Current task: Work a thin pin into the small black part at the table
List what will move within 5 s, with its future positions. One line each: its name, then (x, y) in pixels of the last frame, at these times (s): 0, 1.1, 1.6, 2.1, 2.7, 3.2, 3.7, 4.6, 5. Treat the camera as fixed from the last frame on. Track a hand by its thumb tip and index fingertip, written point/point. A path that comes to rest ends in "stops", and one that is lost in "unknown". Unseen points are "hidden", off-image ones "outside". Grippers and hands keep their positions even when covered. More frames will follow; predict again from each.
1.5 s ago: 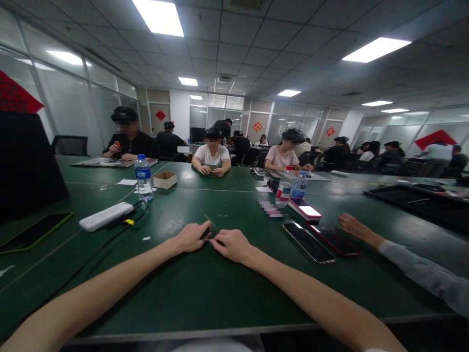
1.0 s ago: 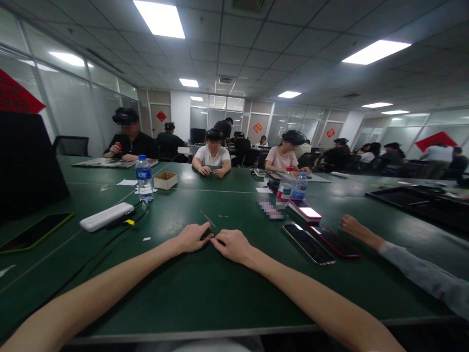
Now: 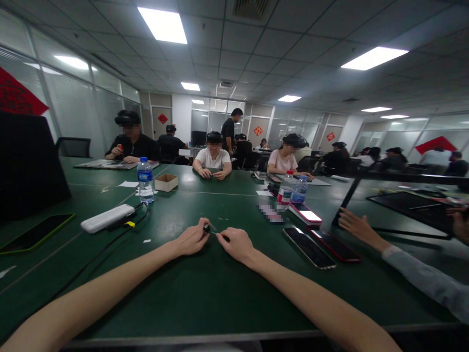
thin metal pin: (215, 233) (216, 232) hidden hidden (218, 233) (216, 234) (215, 236) (202, 257) (217, 234)
left hand: (209, 235)/(210, 226) (211, 235)/(216, 228) (209, 239)/(218, 233) (211, 241)/(215, 235) (213, 237)/(212, 237) (214, 237)/(212, 235) (213, 238)/(209, 238) stops
right hand: (218, 234)/(220, 239) (220, 231)/(222, 235) (219, 239)/(213, 232) (214, 240)/(207, 233) (222, 233)/(225, 235) (221, 235)/(224, 239) (219, 237)/(222, 239) (211, 255)/(214, 258) (222, 236)/(223, 240)

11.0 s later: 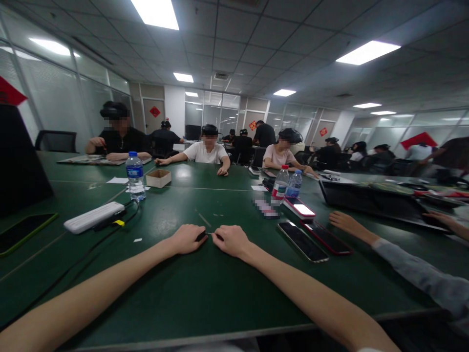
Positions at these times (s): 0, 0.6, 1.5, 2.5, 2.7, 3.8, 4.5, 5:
thin metal pin: (210, 234) (210, 233) (210, 235) (210, 234) (209, 233) (209, 234) (191, 261) (210, 234)
right hand: (213, 236)/(217, 238) (213, 234)/(217, 238) (213, 238)/(216, 241) (213, 235)/(216, 238) (214, 235)/(218, 239) (213, 235)/(215, 237) (202, 256)/(206, 257) (214, 235)/(215, 237)

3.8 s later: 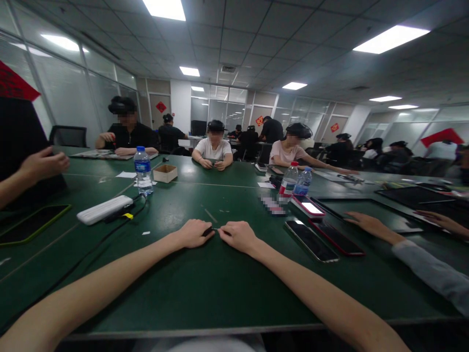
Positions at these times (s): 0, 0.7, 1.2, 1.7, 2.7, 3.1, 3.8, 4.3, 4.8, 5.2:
thin metal pin: (216, 230) (198, 256) (217, 230) (216, 229) (216, 229) (206, 247) (213, 234) stops
right hand: (220, 231)/(221, 233) (209, 252)/(213, 253) (221, 232)/(222, 233) (220, 231)/(222, 234) (220, 232)/(223, 234) (213, 247)/(217, 248) (218, 238)/(222, 239) stops

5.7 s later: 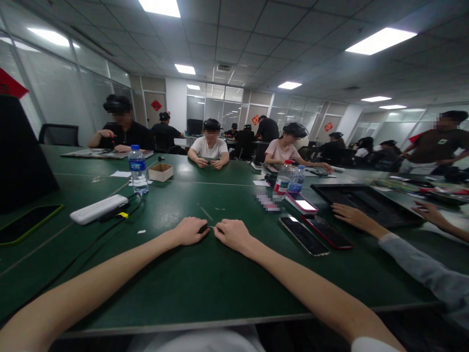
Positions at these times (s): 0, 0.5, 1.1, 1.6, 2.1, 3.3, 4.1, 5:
thin metal pin: (211, 227) (211, 228) (206, 239) (212, 228) (213, 226) (211, 228) (211, 230) (213, 226)
right hand: (214, 229)/(219, 231) (214, 230)/(218, 233) (211, 241)/(213, 242) (216, 230)/(218, 232) (216, 228)/(219, 230) (216, 233)/(215, 229) (216, 233)/(217, 233) (218, 227)/(220, 230)

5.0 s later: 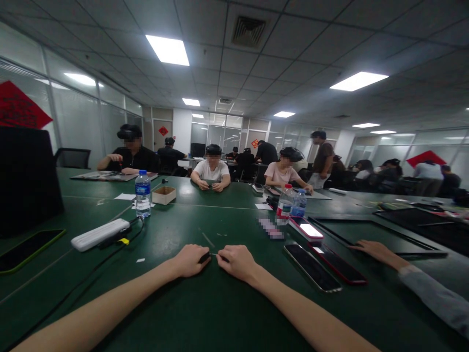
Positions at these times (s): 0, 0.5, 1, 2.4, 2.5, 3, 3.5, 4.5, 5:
right hand: (219, 256)/(221, 258) (219, 258)/(220, 259) (219, 256)/(217, 253) (222, 249)/(217, 247) (221, 248)/(219, 247) (221, 251)/(219, 248) (218, 250)/(229, 251) (215, 255)/(230, 259) (216, 255)/(231, 257)

